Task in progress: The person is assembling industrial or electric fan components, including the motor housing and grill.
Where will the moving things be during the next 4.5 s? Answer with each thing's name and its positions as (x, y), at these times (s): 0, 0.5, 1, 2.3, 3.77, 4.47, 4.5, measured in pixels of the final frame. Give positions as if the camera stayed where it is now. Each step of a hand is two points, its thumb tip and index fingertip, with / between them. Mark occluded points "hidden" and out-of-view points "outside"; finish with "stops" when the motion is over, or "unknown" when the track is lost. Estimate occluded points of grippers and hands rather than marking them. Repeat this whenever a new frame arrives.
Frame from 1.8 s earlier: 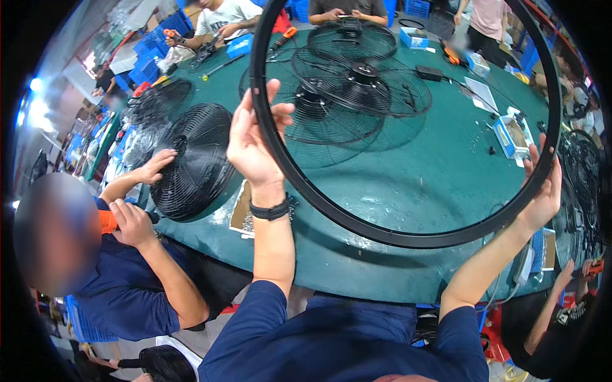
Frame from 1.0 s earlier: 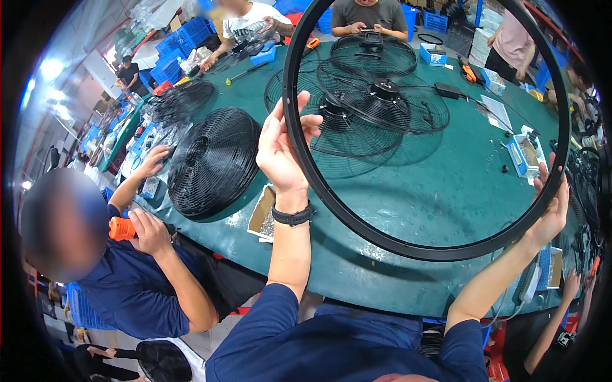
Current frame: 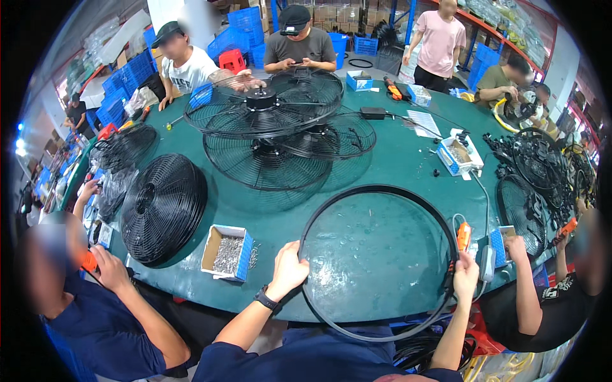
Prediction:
black fan grille with motor housing: (261, 101) (261, 101) (291, 97) (438, 141) (461, 116) stops
black fan grille with motor housing: (316, 129) (316, 129) (316, 129) (316, 129) (420, 135) (427, 141) (427, 141)
left hand: (304, 260)/(301, 242) (306, 248)/(302, 224) (306, 245)/(304, 224) stops
right hand: (461, 263)/(462, 253) (365, 142)/(378, 139) (348, 118)/(345, 121) (458, 156)/(449, 163) (442, 163)/(437, 161) (434, 159)/(425, 169) (423, 158)/(416, 171)

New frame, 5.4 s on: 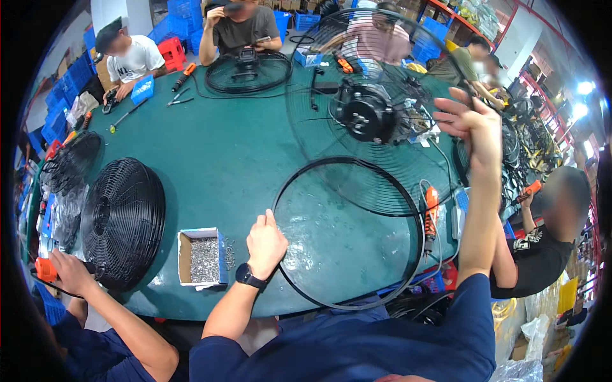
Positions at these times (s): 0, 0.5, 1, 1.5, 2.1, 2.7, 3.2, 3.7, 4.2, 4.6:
black plastic fan rim ring: (348, 233) (347, 233) (347, 233) (347, 233) (347, 233) (344, 232) (350, 226) (330, 227) stops
black fan grille with motor housing and handle: (368, 115) (476, 172) (346, 225) (364, 236) (339, 234) (344, 228) (348, 238) (334, 215) (340, 216) (340, 216)
left hand: (274, 232)/(266, 212) (271, 214)/(281, 173) (252, 266)/(223, 204) (292, 273)/(252, 234) (315, 298)/(282, 260) (309, 300)/(278, 263) (321, 294)/(286, 259) (303, 299)/(268, 266) (301, 305)/(267, 262) (302, 306)/(267, 261)
right hand: (457, 122)/(448, 94) (469, 219)/(458, 163) (349, 245)/(340, 179) (392, 239)/(375, 186) (376, 238)/(360, 192) (413, 197)/(416, 183) (414, 185)/(413, 173) (394, 183)/(393, 168) (402, 193)/(402, 184) (409, 198)/(405, 187)

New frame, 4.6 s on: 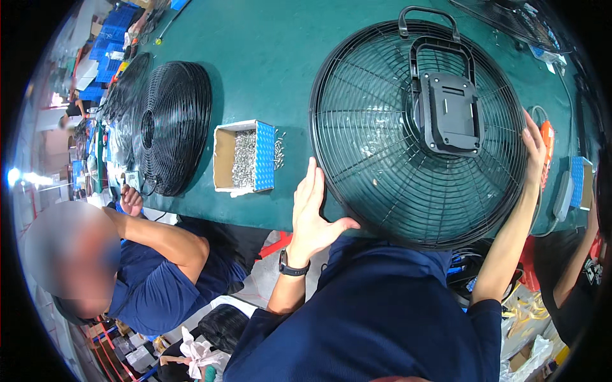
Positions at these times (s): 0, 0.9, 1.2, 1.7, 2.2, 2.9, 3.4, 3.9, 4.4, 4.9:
black plastic fan rim ring: (418, 137) (431, 138) (432, 139) (432, 135) (436, 137) (427, 134) (416, 133) (416, 130) (425, 131) (431, 135)
black fan grille with motor housing and handle: (429, 126) (451, 128) (452, 130) (449, 126) (451, 127) (442, 125) (426, 123) (428, 120) (439, 120) (444, 124)
right hand: (526, 130)/(523, 111) (526, 129)/(522, 107) (524, 123)/(519, 101) (517, 111)/(514, 90) (514, 111)/(513, 91) (518, 112)/(515, 91) stops

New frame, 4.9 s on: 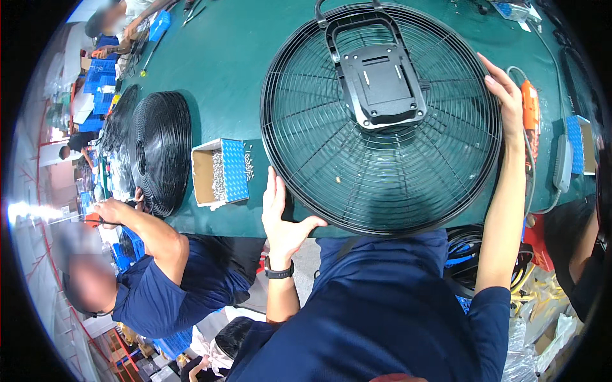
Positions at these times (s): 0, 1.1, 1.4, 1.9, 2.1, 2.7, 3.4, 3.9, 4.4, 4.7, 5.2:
black plastic fan rim ring: (382, 121) (386, 124) (389, 123) (381, 125) (377, 123) (369, 121) stops
orange electric screwdriver: (531, 117) (531, 117) (531, 117) (531, 117) (531, 117) (531, 117) (531, 117) (529, 126) (531, 126) (593, 177) (575, 191)
left hand: (327, 222)/(281, 173) (318, 220)/(272, 175) (320, 220)/(274, 174) (325, 218)/(280, 172) (323, 219)/(277, 173) (329, 219)/(283, 174) (332, 213)/(285, 171) (332, 212)/(288, 171) (328, 212)/(285, 174) (330, 209)/(289, 172) (327, 212)/(306, 194)
right hand: (488, 79)/(480, 58) (476, 80)/(472, 59) (479, 82)/(475, 61) (487, 79)/(479, 59) (482, 77)/(474, 57) (487, 81)/(480, 59) (492, 74)/(484, 55) (528, 132)/(529, 120) (527, 130)/(540, 121) (592, 168)/(590, 139) (539, 120)/(531, 93)

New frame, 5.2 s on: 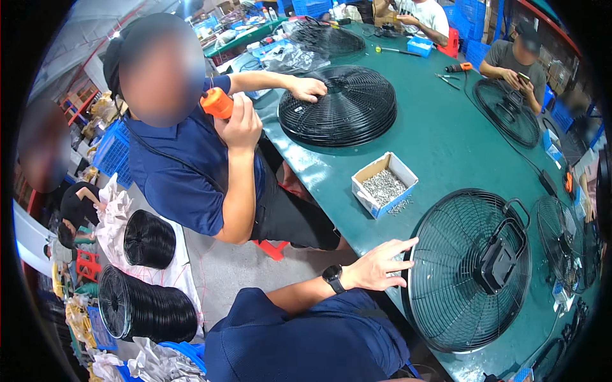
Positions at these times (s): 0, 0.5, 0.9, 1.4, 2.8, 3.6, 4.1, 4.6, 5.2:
orange electric screwdriver: (515, 381) (503, 375) (504, 381) outside outside (506, 376) (509, 376) (508, 380) outside
handful of small silver screws: hidden hidden hidden (387, 189) (378, 171) (376, 170) (378, 170) (377, 170) (369, 168)
left hand: (401, 285)/(414, 264) (397, 285)/(410, 263) (398, 270)/(411, 254) (386, 199)/(395, 187) (381, 171)/(389, 164) (382, 165)/(389, 162) (384, 168)/(390, 163) (383, 161)/(389, 163) (377, 156)/(378, 160)
right hand: (523, 345)/(530, 333) (512, 351)/(520, 346) (506, 370)/(513, 368) (503, 377)/(510, 375) (507, 374)/(512, 372) (511, 367)/(517, 365) (514, 366)/(520, 365) (511, 370)/(518, 369) (504, 379)/(511, 378)

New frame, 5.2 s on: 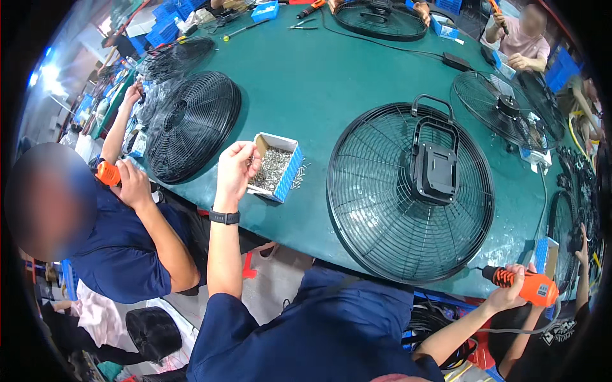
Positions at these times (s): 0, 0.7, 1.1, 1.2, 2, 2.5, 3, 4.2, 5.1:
orange electric screwdriver: (524, 285) (527, 321) (501, 245) (497, 240) (494, 239) (495, 240) (494, 244) (522, 315) (483, 338)
handful of small silver screws: (250, 161) (317, 240) (307, 225) (311, 226) (311, 229) (311, 231) (320, 236) (328, 272) (375, 293)
left hand: (249, 146)/(253, 148) (311, 231)/(320, 231) (327, 218)/(319, 201) (334, 222)/(318, 196) (336, 233)/(320, 198) (334, 235)/(321, 200) (345, 250)/(325, 200) (335, 261)/(345, 259) (384, 291)/(389, 290)
right hand: (522, 269)/(531, 263) (521, 316)/(535, 292) (492, 236)/(497, 236) (487, 232)/(492, 236) (481, 235)/(487, 238) (482, 236)/(487, 238) (485, 238)/(491, 239) (533, 326)/(537, 300) (478, 363)/(499, 334)

